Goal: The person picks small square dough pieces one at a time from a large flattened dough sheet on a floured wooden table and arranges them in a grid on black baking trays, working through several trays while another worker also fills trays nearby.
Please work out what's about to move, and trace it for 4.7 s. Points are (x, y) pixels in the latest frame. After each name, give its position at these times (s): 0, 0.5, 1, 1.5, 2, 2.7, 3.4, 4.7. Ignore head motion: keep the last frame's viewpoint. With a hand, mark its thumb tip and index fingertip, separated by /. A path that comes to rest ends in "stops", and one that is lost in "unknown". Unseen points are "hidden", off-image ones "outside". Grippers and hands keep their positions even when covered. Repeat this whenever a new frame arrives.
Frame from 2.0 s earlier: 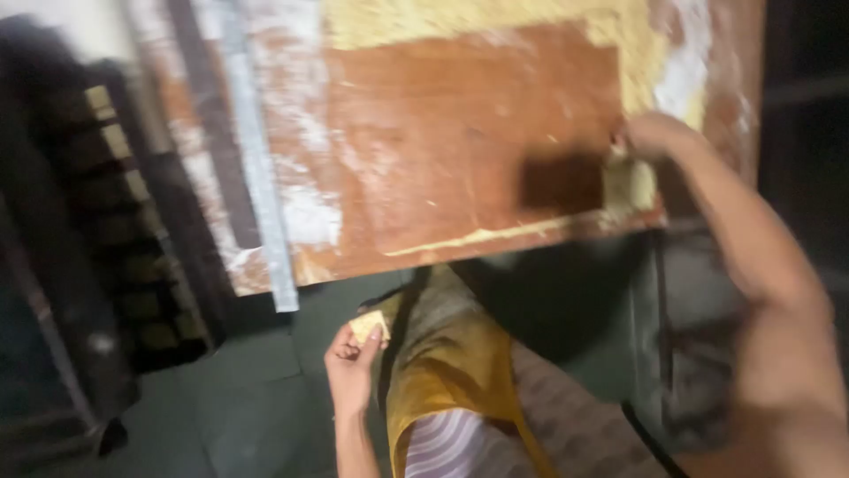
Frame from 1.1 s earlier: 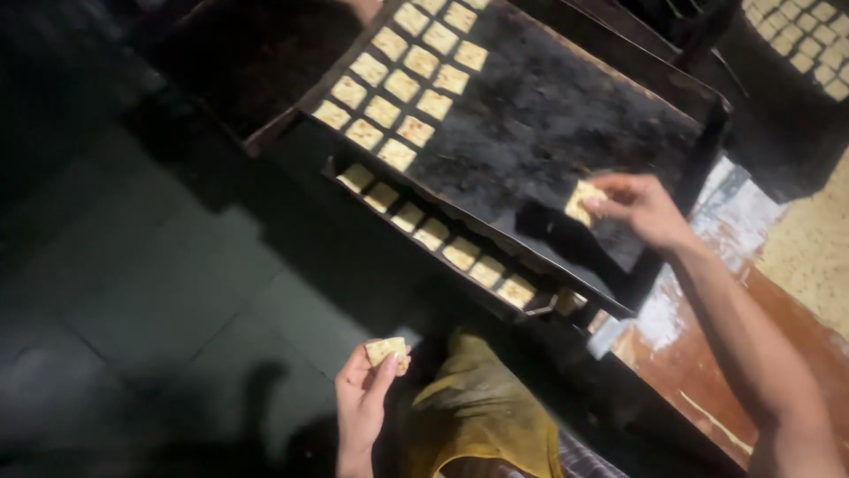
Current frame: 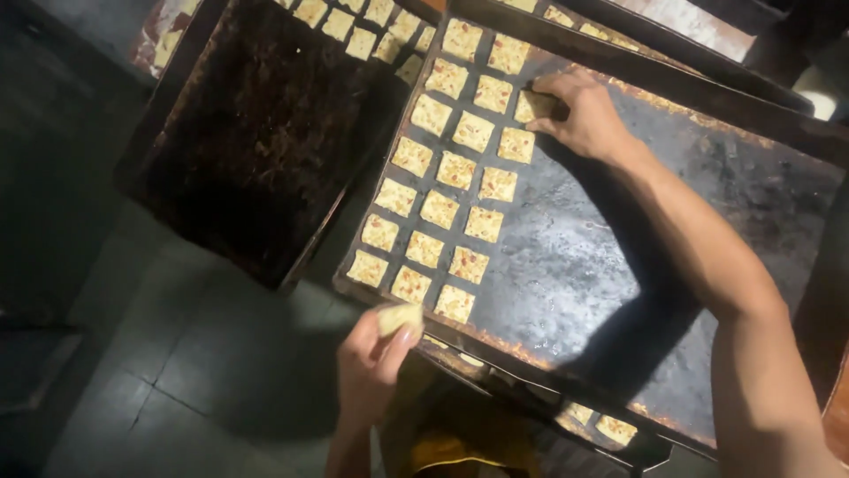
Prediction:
square dough piece: (399, 320) (509, 161) (555, 90) (557, 53) (433, 25) stops
square dough piece: (535, 108) (548, 120) stops
left hand: (410, 330)/(412, 311) (491, 245)/(469, 194) (440, 325)/(423, 286) (407, 353)/(388, 321) (480, 433)/(472, 399) outside outside (784, 447)/(777, 433)
right hand: (531, 132)/(535, 94) (526, 158)/(527, 138) (571, 96)/(579, 85) (591, 81)/(585, 67) (760, 319)/(759, 295) outside (824, 464)/(836, 459) outside

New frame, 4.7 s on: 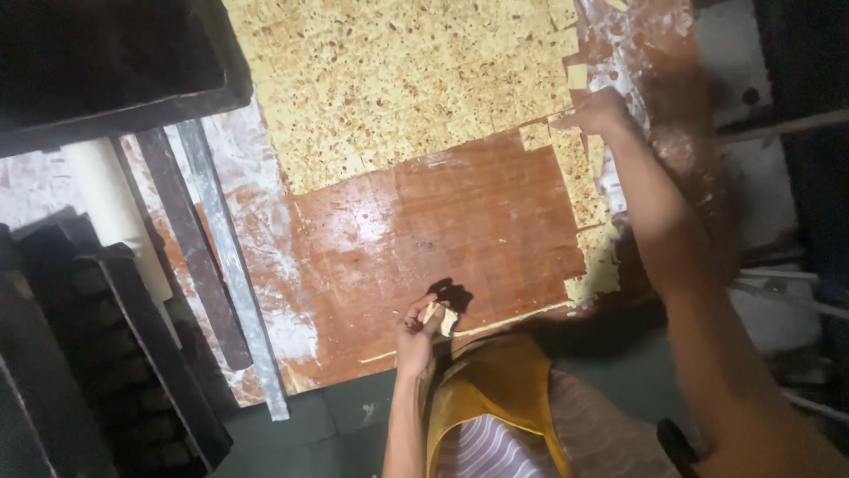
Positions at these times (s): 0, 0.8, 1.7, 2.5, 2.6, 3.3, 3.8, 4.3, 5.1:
square dough piece: hidden (323, 375) outside outside stops
square dough piece: (440, 317) (340, 447) outside outside outside outside stops
left hand: (439, 310)/(436, 297) outside/(299, 463) outside outside outside outside outside outside outside
right hand: (555, 124)/(585, 116) (323, 383)/(312, 363) outside outside outside outside outside unknown

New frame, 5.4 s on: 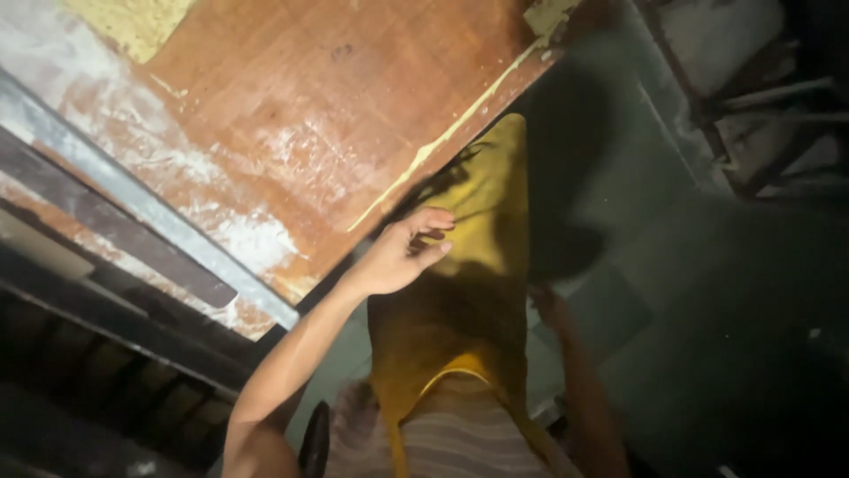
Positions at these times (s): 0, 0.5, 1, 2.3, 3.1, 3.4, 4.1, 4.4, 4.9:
square dough piece: hidden hidden hidden outside (311, 280) (280, 381) outside outside outside
left hand: (448, 247)/(450, 227) (419, 230)/(421, 207) (381, 117)/(378, 89) outside (306, 279)/(293, 272) (277, 382)/(262, 378) outside outside outside
right hand: (537, 291)/(536, 279) (528, 287)/(529, 278) (545, 51)/(545, 40) outside outside outside outside outside outside

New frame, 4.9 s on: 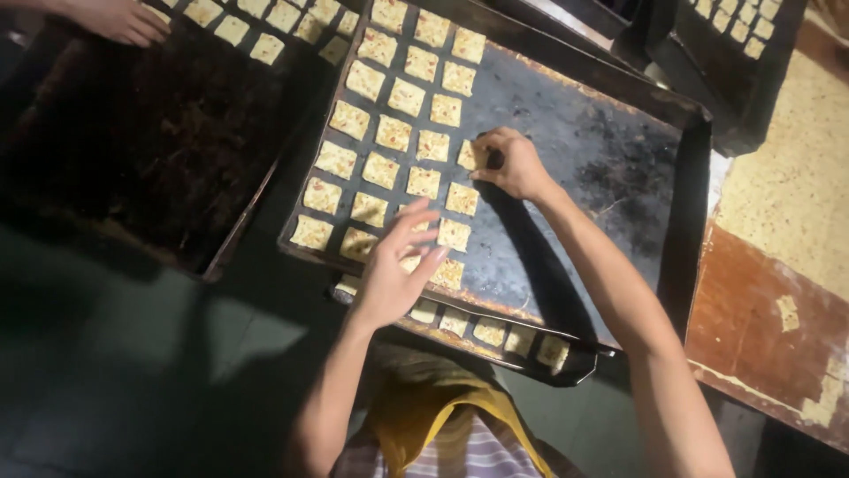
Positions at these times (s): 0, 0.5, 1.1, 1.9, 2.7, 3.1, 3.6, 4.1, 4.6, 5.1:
square dough piece: (472, 155) (526, 209) stops
square dough piece: hidden hidden hidden hidden (764, 345) (787, 373) (767, 418) (554, 156) (558, 159) (530, 176)
square dough piece: (787, 307) (787, 307) (787, 307) (787, 307) (763, 319) (763, 364) outside (585, 416) (518, 256) (548, 141)
left hand: (443, 252)/(435, 209) (519, 384)/(529, 357) outside (793, 349)/(784, 333) (777, 320)/(765, 323) (774, 368)/(757, 358) outside (594, 421)/(567, 402) (530, 266)/(524, 236) (470, 295)/(460, 241)
right hand: (473, 176)/(479, 145) (596, 282)/(623, 215) outside (807, 459)/(805, 447) (773, 348)/(781, 339) (801, 381)/(801, 369) (781, 431)/(764, 406) (556, 162)/(562, 136) (547, 186)/(550, 152) (547, 152)/(561, 129)

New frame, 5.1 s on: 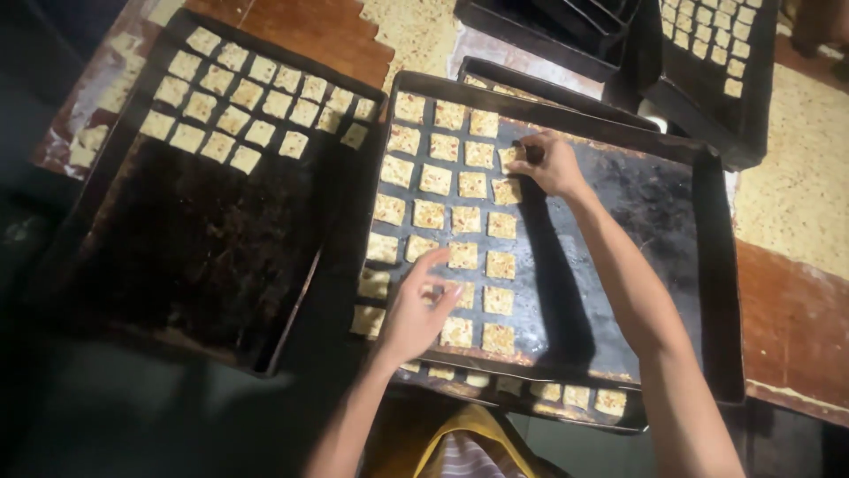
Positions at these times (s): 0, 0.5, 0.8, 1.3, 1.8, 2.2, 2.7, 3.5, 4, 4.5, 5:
square dough piece: (505, 191) (505, 191) (500, 183) (527, 166) stops
square dough piece: (511, 158) (504, 155) (539, 147) stops
square dough piece: hidden hidden hidden hidden hidden hidden hidden outside (848, 354) (840, 377) (797, 442)
left hand: (460, 291)/(446, 249) (384, 341)/(377, 305) (428, 354)/(427, 322) (580, 407)/(588, 374) outside outside outside outside outside/(842, 346) (847, 371)/(841, 368) (807, 438)/(791, 423)
right hand: (512, 167)/(520, 146) (491, 178)/(505, 164) (495, 195)/(515, 175) (776, 401)/(812, 361) outside outside outside outside (845, 284)/(839, 281) outside outside

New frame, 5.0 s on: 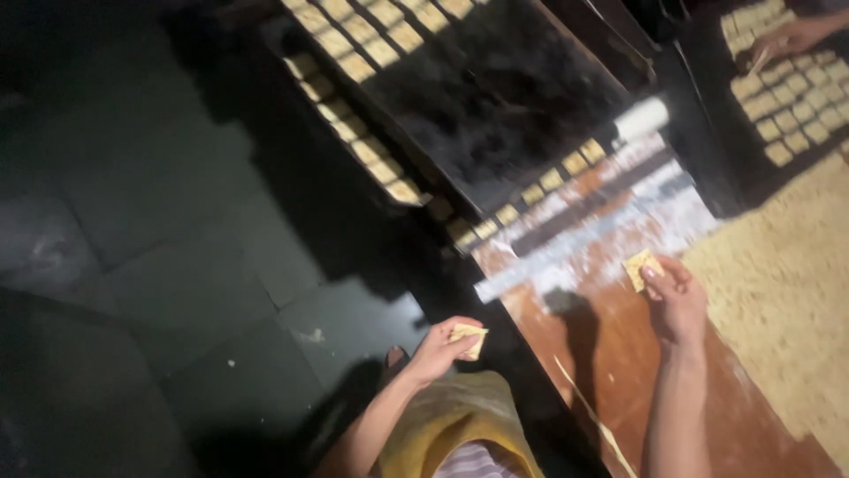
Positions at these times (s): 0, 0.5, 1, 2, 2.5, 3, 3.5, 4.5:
square dough piece: (430, 17) (430, 17) (396, 29) outside stops
square dough piece: (455, 4) (455, 4) (455, 4) outside outside stops
square dough piece: (643, 270) (458, 98) (429, 113) (429, 113) (429, 113) (429, 113) (423, 79) outside
square dough piece: (467, 340) (281, 217) (197, 155) (195, 134) (196, 131) (197, 129) (201, 128) (220, 96)
left hand: (476, 338)/(479, 328) (280, 211)/(288, 198) (195, 146)/(206, 143) (190, 124)/(206, 122) (190, 121)/(206, 119) (189, 120)/(203, 118) (195, 118)/(211, 119) (212, 96)/(223, 80)
right hand: (646, 274)/(653, 264) (463, 80)/(467, 67) (377, 10)/outside (402, 7)/outside outside (416, 15)/(429, 1) (418, 89)/(432, 83) outside

